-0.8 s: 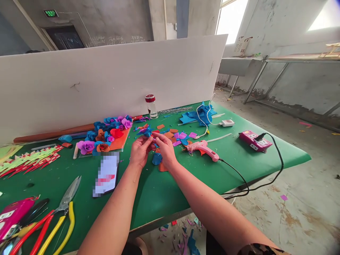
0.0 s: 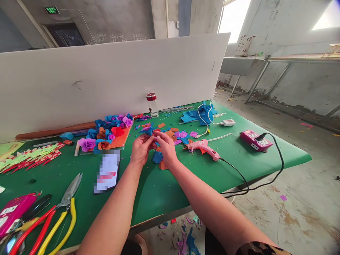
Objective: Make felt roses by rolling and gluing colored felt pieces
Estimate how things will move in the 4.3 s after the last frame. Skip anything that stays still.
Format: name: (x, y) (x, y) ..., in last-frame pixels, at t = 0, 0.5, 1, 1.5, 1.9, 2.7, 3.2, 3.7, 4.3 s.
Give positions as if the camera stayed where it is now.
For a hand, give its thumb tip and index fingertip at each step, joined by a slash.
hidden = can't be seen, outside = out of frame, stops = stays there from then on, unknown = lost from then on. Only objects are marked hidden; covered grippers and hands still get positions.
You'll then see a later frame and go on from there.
blue felt rose: (149, 132) (149, 133) (142, 129) (151, 133) (143, 128) (149, 131) (150, 133) (151, 133) (147, 131)
right hand: (157, 137)/(153, 133) (158, 135)/(153, 134) (158, 132)/(156, 135) (154, 135)/(156, 137) (158, 132)/(159, 133) (155, 135)/(153, 133) (150, 136)/(152, 136) (154, 135)/(154, 139) (165, 129)/(161, 137)

